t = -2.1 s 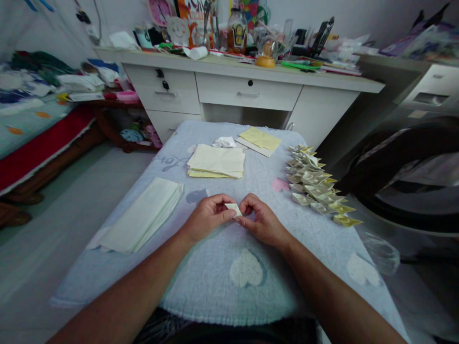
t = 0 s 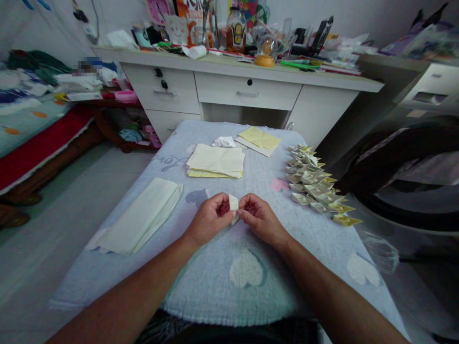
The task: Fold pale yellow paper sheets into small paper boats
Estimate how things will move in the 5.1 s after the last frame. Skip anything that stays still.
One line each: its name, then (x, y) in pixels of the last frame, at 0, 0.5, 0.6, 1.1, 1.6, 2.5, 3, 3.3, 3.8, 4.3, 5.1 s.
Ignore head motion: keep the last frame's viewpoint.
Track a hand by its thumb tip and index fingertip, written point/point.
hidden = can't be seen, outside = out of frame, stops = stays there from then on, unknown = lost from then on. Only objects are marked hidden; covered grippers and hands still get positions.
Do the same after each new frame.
left hand: (236, 213)/(232, 212) (241, 219)/(236, 206) (241, 221)/(236, 208) (242, 224)/(238, 211) (242, 222)/(237, 207) (242, 223)/(234, 210) (239, 214)/(237, 208) (238, 219)/(236, 210) (239, 213)/(237, 209) (241, 216)/(238, 214) (234, 205)/(232, 204)
right hand: (237, 211)/(241, 210) (240, 217)/(242, 212) (240, 217)/(242, 213) (239, 219)/(244, 216) (241, 219)/(241, 213) (242, 224)/(238, 217) (244, 219)/(242, 215) (244, 218)/(239, 214) (244, 226)/(241, 215) (244, 226)/(243, 220) (243, 214)/(243, 200)

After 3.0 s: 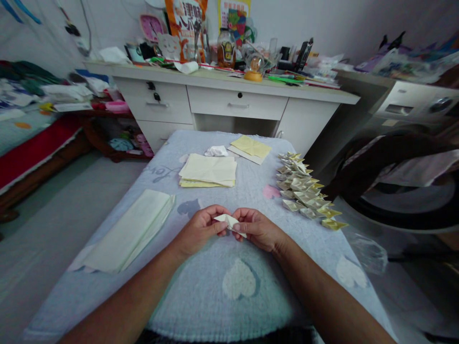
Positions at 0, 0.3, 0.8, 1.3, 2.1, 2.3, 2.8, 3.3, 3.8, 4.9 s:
small folded pale yellow paper boat: (229, 223) (227, 223) (230, 221) (231, 223) (228, 216) (230, 214) (228, 212) (228, 210) (228, 210) (233, 205)
left hand: (230, 224)/(229, 217) (229, 229)/(228, 220) (230, 223)/(228, 218) (233, 225)/(230, 224) (226, 215)/(224, 214) (225, 211)/(223, 212) (223, 210)/(223, 212) (217, 209)/(221, 205) (219, 211)/(224, 204) (224, 216)/(229, 208)
right hand: (235, 228)/(234, 225) (235, 227)/(231, 224) (235, 236)/(232, 225) (235, 236)/(235, 229) (234, 224)/(235, 210) (235, 221)/(241, 217) (244, 214)/(239, 216) (245, 213)/(242, 212) (243, 213)/(240, 214) (240, 210)/(244, 204)

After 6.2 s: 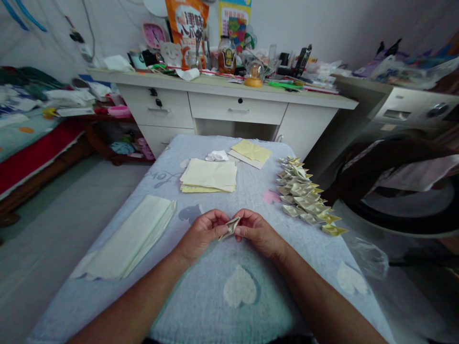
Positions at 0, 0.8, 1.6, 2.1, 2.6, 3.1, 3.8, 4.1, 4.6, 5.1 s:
small folded pale yellow paper boat: (230, 227) (230, 218) (232, 221) (228, 222) (225, 222) (227, 223) (234, 220) (243, 219) (301, 172) (300, 173)
left hand: (230, 226)/(228, 224) (225, 222)/(224, 223) (232, 228)/(237, 217) (233, 229)/(229, 225) (231, 227)/(225, 228) (231, 231)/(229, 226) (226, 217)/(230, 219) (225, 218)/(231, 218) (227, 220)/(232, 223) (227, 220)/(231, 223)
right hand: (235, 232)/(236, 226) (235, 226)/(232, 224) (236, 229)/(236, 232) (236, 227)/(235, 223) (232, 236)/(234, 225) (236, 226)/(239, 224) (241, 218)/(242, 219) (258, 214)/(255, 216) (313, 172)/(311, 173) (312, 173)/(309, 172)

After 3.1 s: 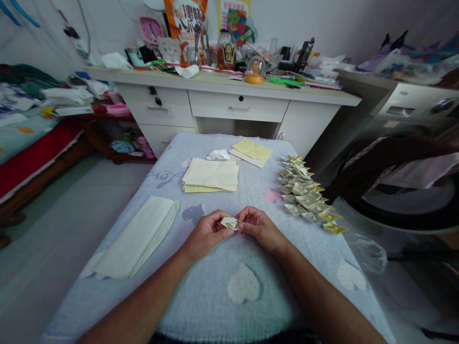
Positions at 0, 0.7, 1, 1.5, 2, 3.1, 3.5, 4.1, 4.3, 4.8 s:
small folded pale yellow paper boat: (230, 224) (237, 220) (246, 219) (302, 171) (301, 172) hidden hidden hidden hidden hidden
pale yellow paper sheet: (211, 173) (211, 173) (211, 173) (211, 173) (211, 173) (209, 173) (209, 177) (232, 215) (232, 218) (236, 220)
left hand: (235, 231)/(232, 226) (229, 217)/(233, 219) (228, 218)/(234, 218) (230, 220)/(234, 222) (230, 220)/(234, 222) (221, 214)/(225, 218) (211, 207)/(206, 198) (216, 215)/(211, 198) (218, 216)/(213, 199) (205, 228)/(221, 208)
right hand: (239, 227)/(241, 224) (244, 218)/(245, 219) (261, 214)/(258, 216) (315, 172)/(313, 172) (314, 172)/(311, 171) (236, 182)/(231, 183) (235, 197)/(233, 200) (258, 207)/(253, 196) (255, 213)/(246, 209) (254, 217)/(251, 217)

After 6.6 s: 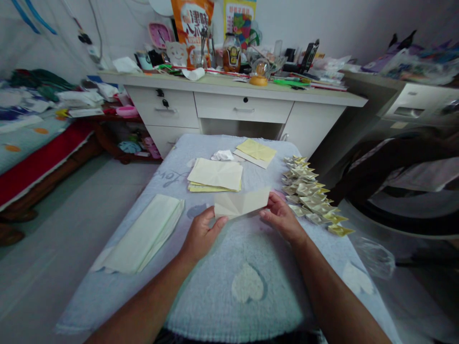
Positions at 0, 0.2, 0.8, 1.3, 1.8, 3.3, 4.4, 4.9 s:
pale yellow paper sheet: (242, 203) (235, 207) (240, 225) (237, 213) (237, 211) (235, 213) (239, 220) (238, 222)
left hand: (227, 218)/(230, 213) (222, 214)/(223, 206) (227, 222)/(229, 217) (211, 222)/(224, 210) (228, 220)/(229, 210) (226, 215)/(221, 205) (227, 212)/(229, 208) (226, 212)/(227, 209)
right hand: (261, 213)/(259, 201) (259, 212)/(263, 214) (256, 223)/(252, 219) (258, 215)/(258, 215) (255, 216)/(255, 204) (250, 219)/(253, 202) (258, 209)/(259, 217) (258, 209)/(260, 219)

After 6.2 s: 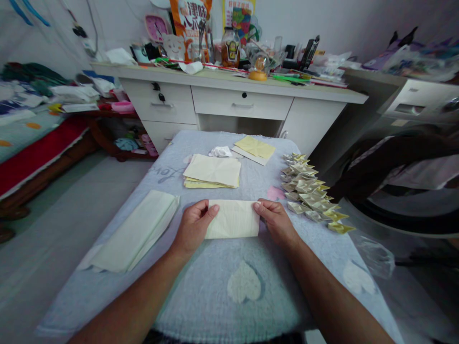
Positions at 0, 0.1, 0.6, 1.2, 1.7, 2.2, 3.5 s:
left hand: (220, 207)/(220, 211) (220, 207)/(220, 211) (219, 208)/(219, 212) (216, 205)/(214, 210) (216, 205)/(215, 209) (218, 204)/(215, 192) (237, 230)/(242, 220)
right hand: (255, 205)/(256, 218) (255, 205)/(256, 217) (252, 206)/(256, 215) (253, 207)/(257, 216) (252, 208)/(256, 217) (253, 206)/(256, 216) (248, 213)/(242, 212)

